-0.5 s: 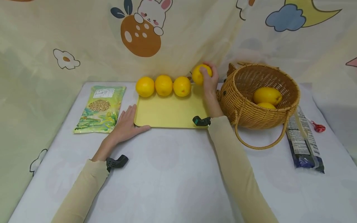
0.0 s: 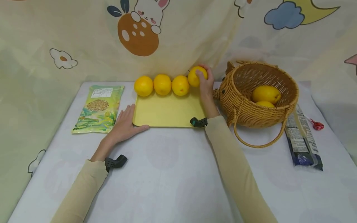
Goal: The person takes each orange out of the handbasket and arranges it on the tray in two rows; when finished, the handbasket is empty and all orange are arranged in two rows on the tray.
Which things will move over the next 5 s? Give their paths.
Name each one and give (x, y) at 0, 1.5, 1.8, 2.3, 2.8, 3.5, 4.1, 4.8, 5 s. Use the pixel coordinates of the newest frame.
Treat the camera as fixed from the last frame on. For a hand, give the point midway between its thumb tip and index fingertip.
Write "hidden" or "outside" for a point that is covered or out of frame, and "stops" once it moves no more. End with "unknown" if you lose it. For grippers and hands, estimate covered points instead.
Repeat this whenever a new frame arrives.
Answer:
orange: (197, 76) (199, 89) stops
orange: (267, 94) (267, 94) (267, 94) (267, 94) (262, 91) (255, 86) (252, 55) (204, 90) (197, 94)
right hand: (200, 66) (217, 31) (245, 54) (255, 76) unknown

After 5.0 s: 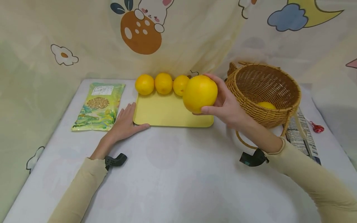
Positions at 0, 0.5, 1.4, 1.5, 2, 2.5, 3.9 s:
orange: (200, 94) (181, 101) (167, 96) (166, 98) (148, 96) (141, 101) (143, 103)
right hand: (203, 91) (183, 100) (171, 82) (169, 80) (143, 91) (136, 104) (238, 81)

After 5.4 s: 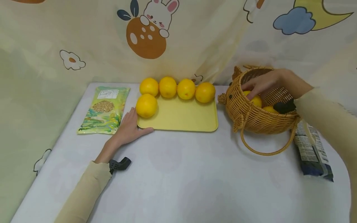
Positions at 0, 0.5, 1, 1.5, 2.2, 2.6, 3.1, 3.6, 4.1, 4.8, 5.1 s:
orange: (252, 100) (260, 72) (192, 95) (168, 89) (170, 91) (169, 93) (167, 94) (168, 96) (169, 96) (166, 97) (165, 101)
right hand: (243, 95) (260, 63) (193, 82) (167, 76) (171, 84) (170, 87) (169, 87) (171, 80) (169, 85) (163, 92) (160, 98)

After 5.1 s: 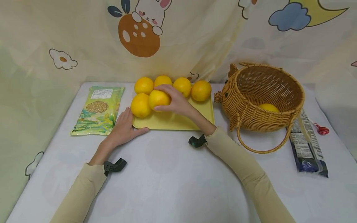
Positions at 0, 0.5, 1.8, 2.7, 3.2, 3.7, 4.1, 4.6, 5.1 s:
right hand: (155, 98) (156, 102) (166, 80) (198, 76) (246, 63) (246, 88) (248, 97) (243, 99) (241, 102)

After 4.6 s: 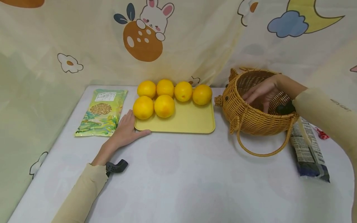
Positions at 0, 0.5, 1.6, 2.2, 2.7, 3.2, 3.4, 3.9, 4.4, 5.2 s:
orange: hidden hidden (255, 108) (260, 87) (247, 81) (206, 98) (196, 111) (190, 108) (186, 103) (189, 99)
right hand: (244, 102) (241, 105) (245, 106) (259, 80) (255, 70) (215, 89) (203, 99) (199, 98) (195, 95) (195, 90)

